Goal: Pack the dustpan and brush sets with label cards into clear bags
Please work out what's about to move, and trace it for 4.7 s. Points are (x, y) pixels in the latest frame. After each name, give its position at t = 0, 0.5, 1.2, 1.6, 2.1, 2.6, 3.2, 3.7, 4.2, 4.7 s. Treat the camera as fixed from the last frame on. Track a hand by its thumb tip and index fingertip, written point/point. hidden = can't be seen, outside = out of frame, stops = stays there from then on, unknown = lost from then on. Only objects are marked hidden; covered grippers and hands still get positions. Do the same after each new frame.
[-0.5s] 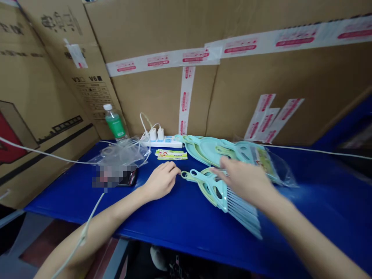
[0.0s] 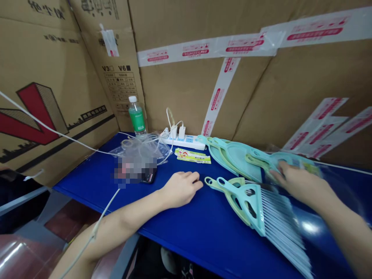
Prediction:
light blue dustpan: (296, 168) (295, 164) (222, 184) (221, 195) (217, 197) (218, 197) (216, 197) (218, 209) (217, 208) (210, 180)
light blue hand brush: hidden (294, 161) (222, 182) (221, 191) (216, 192) (217, 193) (214, 193) (216, 204) (214, 203) (210, 178)
yellow-green label card: hidden hidden (227, 178) (230, 190) (228, 194) (231, 193) (250, 190) (191, 147) (191, 154) (189, 153)
clear plastic bag: (325, 182) (317, 178) (223, 199) (229, 205) (227, 204) (226, 204) (222, 203) (228, 217) (226, 217) (216, 189)
left hand: (194, 186)/(197, 187) (192, 185)/(196, 186) (204, 189)/(204, 178) (196, 187)/(199, 164) (192, 180)/(197, 163) (192, 179)/(198, 164) (190, 180)/(197, 167) (194, 186)/(204, 174) (193, 185)/(203, 173) (187, 167)/(195, 157)

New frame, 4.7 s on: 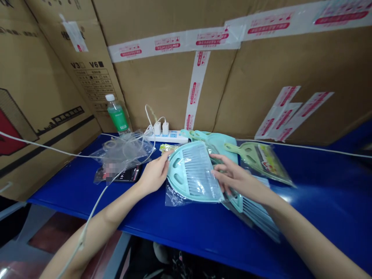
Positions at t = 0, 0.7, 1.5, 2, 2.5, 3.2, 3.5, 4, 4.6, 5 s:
light blue dustpan: (193, 172) (201, 167) (204, 162) (204, 172) (203, 171) (189, 145) (200, 140) (219, 144) (227, 146) (222, 147)
light blue hand brush: (189, 170) (197, 164) (200, 161) (200, 170) (200, 169) (236, 177) (246, 187) stops
clear plastic bag: (193, 180) (207, 168) (122, 145) stops
light green dustpan: (260, 160) (260, 160) (260, 160) (260, 160) (260, 160) (260, 160) (260, 160) (263, 153) (260, 149) (240, 151)
green hand brush with grey bristles: (257, 157) (257, 157) (257, 157) (257, 157) (257, 157) (257, 157) (257, 157) (262, 150) (258, 146) (239, 148)
yellow-green label card: (269, 160) (269, 160) (269, 160) (269, 160) (269, 160) (269, 160) (269, 160) (278, 153) (273, 146) (252, 147)
clear plastic bag: (274, 164) (274, 164) (274, 164) (274, 164) (274, 164) (274, 164) (274, 164) (280, 157) (276, 149) (258, 154)
left hand: (167, 162)/(175, 153) (182, 182)/(196, 182) (123, 158)/(128, 165) (184, 184)/(184, 162) (186, 185)/(184, 154) (173, 157)/(172, 146) (182, 144)/(182, 136) (197, 137)/(204, 132) (203, 137)/(209, 136) (210, 156)/(210, 143)
right hand: (208, 172)/(205, 160) (214, 164)/(205, 156) (218, 160)/(206, 152) (214, 164)/(204, 155) (192, 192)/(196, 189) (217, 186)/(226, 189) (238, 164)/(239, 170) (253, 162)/(248, 160) (255, 156)/(250, 154) (239, 166)/(230, 167)

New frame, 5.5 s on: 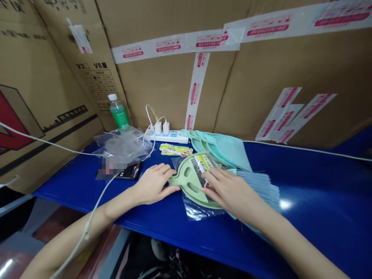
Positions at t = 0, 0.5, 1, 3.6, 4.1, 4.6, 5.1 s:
yellow-green label card: (205, 168) (207, 179) stops
left hand: (178, 184)/(174, 176) (140, 159)/(145, 156) (149, 161)/(151, 155) (152, 157)/(152, 159) (164, 166)/(168, 163) (164, 173)/(160, 175) (137, 165)/(140, 168)
right hand: (200, 185)/(203, 185) (201, 180)/(199, 177) (197, 179)/(196, 175) unknown

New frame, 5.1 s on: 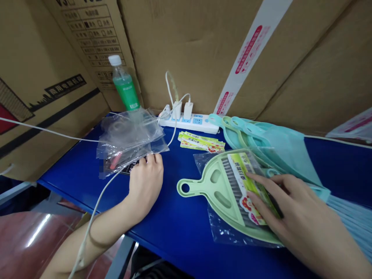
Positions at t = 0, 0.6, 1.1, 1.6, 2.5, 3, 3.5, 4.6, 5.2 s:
light blue hand brush: (334, 213) (334, 213) (334, 213) (334, 213) (334, 213) (334, 213) (338, 266) hidden hidden
light green dustpan: (238, 195) (238, 195) (238, 195) (240, 196) (228, 193) (220, 197) (194, 203) (224, 197) (223, 194)
green hand brush with grey bristles: (232, 190) (232, 190) (232, 190) (231, 192) (224, 189) (217, 192) (189, 196) (218, 190) (220, 189)
yellow-green label card: (248, 188) (248, 188) (248, 188) (247, 191) (268, 183) (211, 138) (211, 144) stops
clear plastic bag: (239, 203) (239, 203) (239, 203) (246, 202) (234, 200) (226, 206) (199, 215) (232, 209) (231, 206)
light blue hand brush: hidden hidden hidden hidden hidden hidden (320, 262) outside outside
left hand: (149, 163)/(153, 164) (148, 162)/(150, 158) (157, 165)/(161, 162) (206, 210)/(190, 190) (190, 186)/(188, 177) (181, 186)/(183, 182) (150, 176)/(160, 178) (170, 181)/(180, 178) (173, 182)/(184, 175)
right hand: (252, 193)/(248, 175) (246, 197)/(243, 174) (260, 191)/(245, 175) (270, 177)/(259, 174) (268, 180)/(265, 155) (222, 137)/(211, 129) (250, 190)/(235, 163) (278, 207)/(272, 207) (274, 204)/(265, 183)

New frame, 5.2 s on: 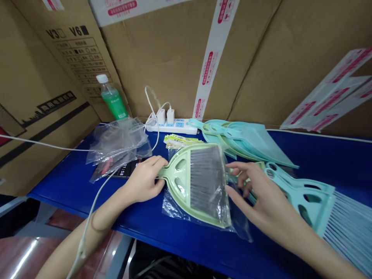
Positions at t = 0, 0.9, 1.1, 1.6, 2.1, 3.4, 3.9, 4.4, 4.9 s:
light green dustpan: (198, 182) (205, 186) (210, 180) (224, 168) (218, 169) (216, 175) (213, 174) (247, 137) (263, 138)
green hand brush with grey bristles: (195, 178) (201, 181) (207, 175) (219, 161) (214, 165) (212, 170) (212, 170) (334, 185) (314, 204)
clear plastic bag: (203, 191) (210, 192) (218, 188) (126, 113) (121, 139) stops
left hand: (158, 178)/(167, 171) (167, 179)/(183, 161) (168, 179)/(191, 182) (106, 149)/(123, 133) (135, 158)/(141, 143) (176, 174)/(179, 158) (188, 185)/(185, 173) (217, 148)/(213, 135) (242, 130)/(243, 121)
right hand: (229, 182)/(224, 167) (219, 186)/(211, 170) (225, 177)/(212, 160) (237, 166)/(227, 152) (234, 169)/(223, 152) (232, 179)/(216, 155) (209, 208)/(214, 202) (304, 212)/(314, 222) (294, 226)/(293, 214)

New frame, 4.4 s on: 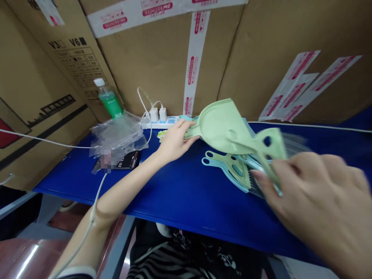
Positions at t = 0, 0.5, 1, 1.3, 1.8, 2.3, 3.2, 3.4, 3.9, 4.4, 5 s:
light blue hand brush: (287, 176) (287, 176) (287, 176) (289, 178) (314, 186) (298, 173) (273, 178) (276, 177) (268, 174) (275, 172) (273, 171)
light green dustpan: (222, 126) (239, 128) (244, 129) stops
green hand brush with grey bristles: (270, 151) (271, 174) (271, 174) (269, 170) (321, 172) (303, 165) (280, 171) (280, 169) (274, 165) (281, 165) (283, 164)
light blue hand brush: (274, 185) (274, 185) (274, 185) (274, 183) (286, 173) (269, 166) (262, 179) (266, 179) (258, 174) (265, 174) (259, 170)
green hand brush with grey bristles: (238, 169) (238, 169) (238, 169) (238, 169) (238, 169) (238, 169) (252, 176) (256, 176) (249, 174) (252, 172) (252, 172)
left hand: (198, 136)/(195, 126) (221, 122)/(223, 115) (221, 123)/(227, 120) (222, 126)/(227, 126) (250, 151)/(247, 153) (232, 151)/(228, 153) (215, 164)/(232, 166) (224, 162)/(241, 164) (231, 163)/(234, 162) (192, 171)/(199, 169) (177, 171)/(173, 174)
right hand: (251, 171)/(262, 181) (258, 192)/(258, 184) (267, 191)/(263, 185) (273, 188)/(271, 186) (330, 194)/(320, 187) (301, 179)/(301, 177) (271, 190)/(274, 185) (274, 187)/(272, 179) (266, 184)/(269, 173) (265, 186)/(268, 160) (241, 175)/(241, 149)

